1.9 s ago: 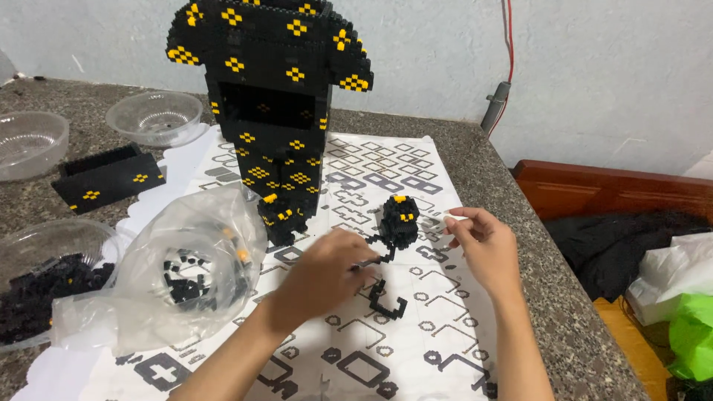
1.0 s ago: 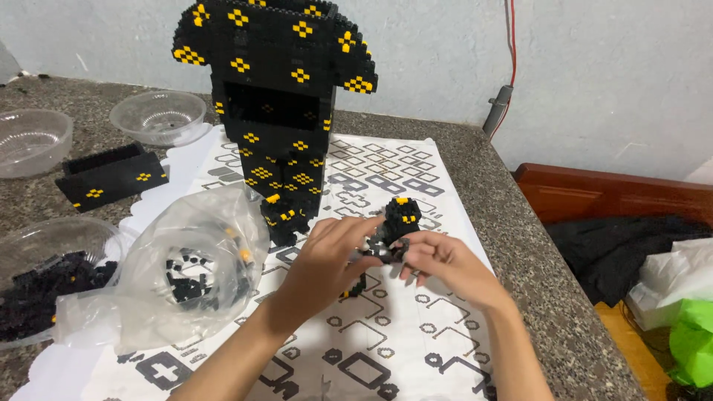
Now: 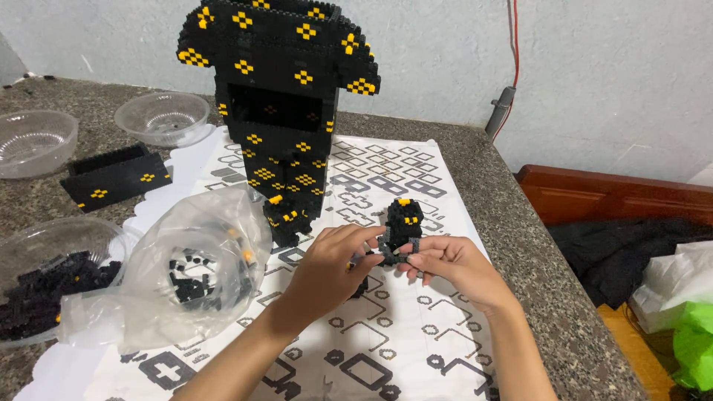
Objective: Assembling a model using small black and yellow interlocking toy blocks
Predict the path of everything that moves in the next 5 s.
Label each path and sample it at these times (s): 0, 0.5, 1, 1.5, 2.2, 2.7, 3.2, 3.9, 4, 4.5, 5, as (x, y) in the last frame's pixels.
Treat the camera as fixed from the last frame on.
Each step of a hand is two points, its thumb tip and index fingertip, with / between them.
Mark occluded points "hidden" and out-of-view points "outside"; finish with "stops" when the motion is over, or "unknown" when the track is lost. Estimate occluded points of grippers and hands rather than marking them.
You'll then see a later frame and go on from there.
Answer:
black block frame piece: (390, 253) (390, 253) (391, 251) (396, 242) (408, 239) (401, 243) stops
clear plastic bag of blocks: (191, 271) (191, 271) (191, 271) (191, 271) (191, 271) (203, 253) (211, 236) (211, 232) stops
left hand: (382, 257)/(384, 232) (381, 254)/(383, 232) (379, 256)/(383, 234) (379, 252)/(383, 239) (276, 216)/(276, 234) (199, 273)/(226, 260) (199, 279)/(225, 227) (212, 286)/(216, 235) (211, 292)/(206, 247) (218, 236)/(216, 231) (215, 228)/(218, 227)
right hand: (412, 260)/(400, 252) (412, 261)/(400, 251) (413, 258)/(401, 249) (418, 243)/(408, 236) (421, 238)/(412, 237) (414, 243)/(406, 241) stops

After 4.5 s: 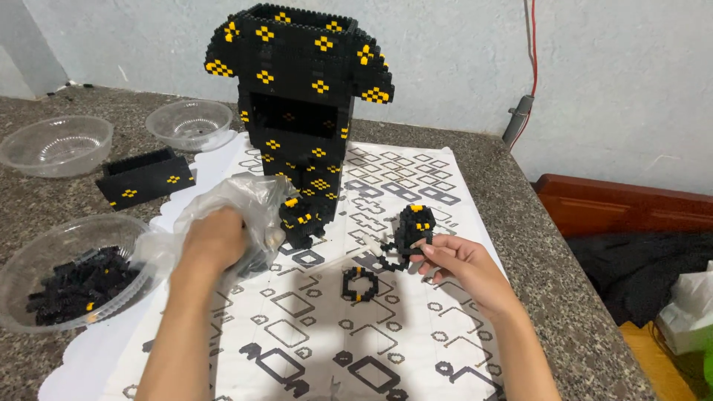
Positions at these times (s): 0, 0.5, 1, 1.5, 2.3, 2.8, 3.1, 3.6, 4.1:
clear plastic bag of blocks: (228, 226) (227, 229) (230, 231) (226, 236) (234, 245) (223, 259) (224, 260) (220, 259) (215, 265)
left hand: (236, 236)/(235, 231) (233, 228)/(236, 227) (261, 248)/(245, 235) (243, 241)/(236, 241) (267, 244)/(265, 243) (203, 257)/(225, 256) (189, 250)/(225, 253) (209, 298)/(231, 273) (226, 308)/(221, 274)

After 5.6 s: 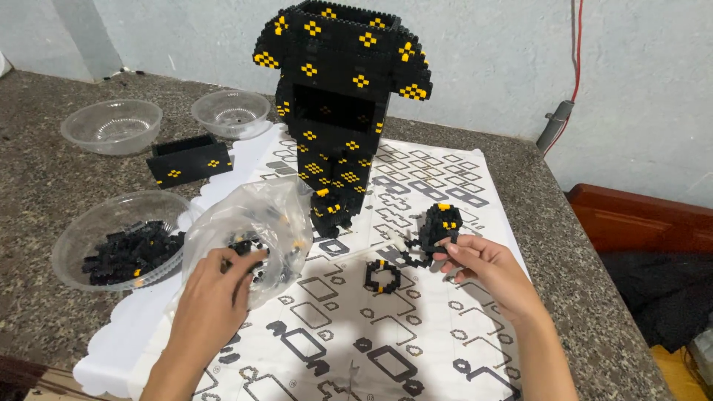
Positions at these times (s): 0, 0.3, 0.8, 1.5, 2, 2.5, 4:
black block frame piece: (437, 247) (437, 247) (437, 246) (462, 229) (452, 231) (432, 249) (419, 257)
left hand: (244, 281)/(262, 255) (240, 294)/(278, 271) (248, 272)/(255, 255) (241, 272)/(250, 263) (244, 265)/(241, 249) (419, 211)/(423, 198) (423, 245)/(427, 237)
right hand: (449, 248)/(437, 243) (450, 248)/(438, 243) (451, 247)/(439, 244) (476, 234)/(465, 234) (472, 235)/(461, 236) (451, 253)/(444, 240) (432, 262)/(426, 257)

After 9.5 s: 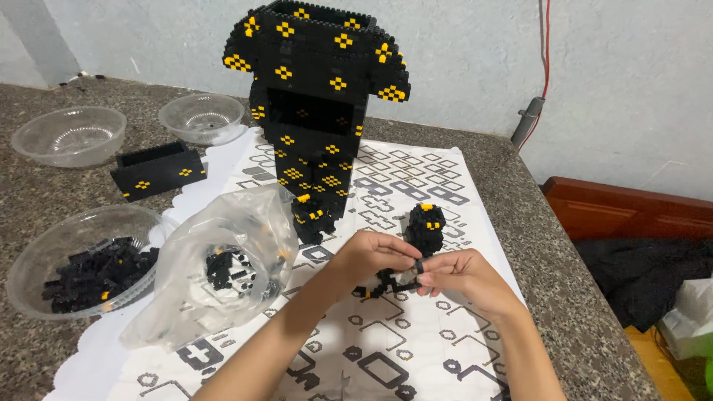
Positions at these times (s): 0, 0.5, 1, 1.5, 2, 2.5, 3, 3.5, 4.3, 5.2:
black block frame piece: (405, 278) (409, 291) (418, 295) (418, 295) (418, 295) (418, 295) (418, 295) (418, 295) (419, 273) (425, 253)
small white tool: hidden hidden (384, 244) (433, 272) (426, 268) (425, 266) (422, 267) (434, 279) hidden hidden
left hand: (410, 262)/(414, 253) (392, 240)/(395, 230) (369, 240)/(377, 236) (427, 268)/(413, 284) (425, 265)/(416, 281) (426, 264)/(424, 272) (420, 262)/(418, 263) (429, 280)/(432, 277) (424, 268)/(414, 252) (414, 255)/(417, 242)
right hand: (422, 280)/(413, 272) (426, 294)/(421, 286) (442, 276)/(438, 264) (430, 302)/(423, 262) (471, 246)/(473, 234) (474, 240)/(477, 230) (477, 235)/(477, 231) (479, 236)/(478, 231) (428, 266)/(428, 257) (240, 293)/(234, 295)

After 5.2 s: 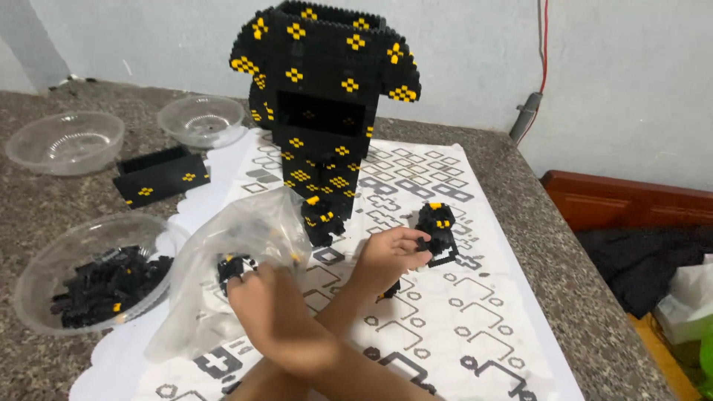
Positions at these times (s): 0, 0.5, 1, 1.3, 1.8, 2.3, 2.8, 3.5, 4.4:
black block frame piece: (439, 252) (426, 253) (436, 251) (440, 252) (434, 270) (437, 255) (434, 270) (438, 276) (438, 278)
left hand: (429, 254)/(430, 241) (419, 251)/(417, 233) (428, 246)/(424, 227) (433, 253)/(428, 232) (440, 250)/(445, 245) (424, 231)/(426, 224) (431, 256)/(431, 247) (434, 257)/(433, 251) (433, 263)/(436, 254)
right hand: (252, 297)/(246, 299) (419, 214)/(419, 203) (446, 243)/(442, 234) (450, 241)/(445, 232) (444, 253)/(435, 247) (454, 245)/(442, 232) (445, 254)/(437, 242) (445, 256)/(441, 245) (445, 258)/(441, 247)

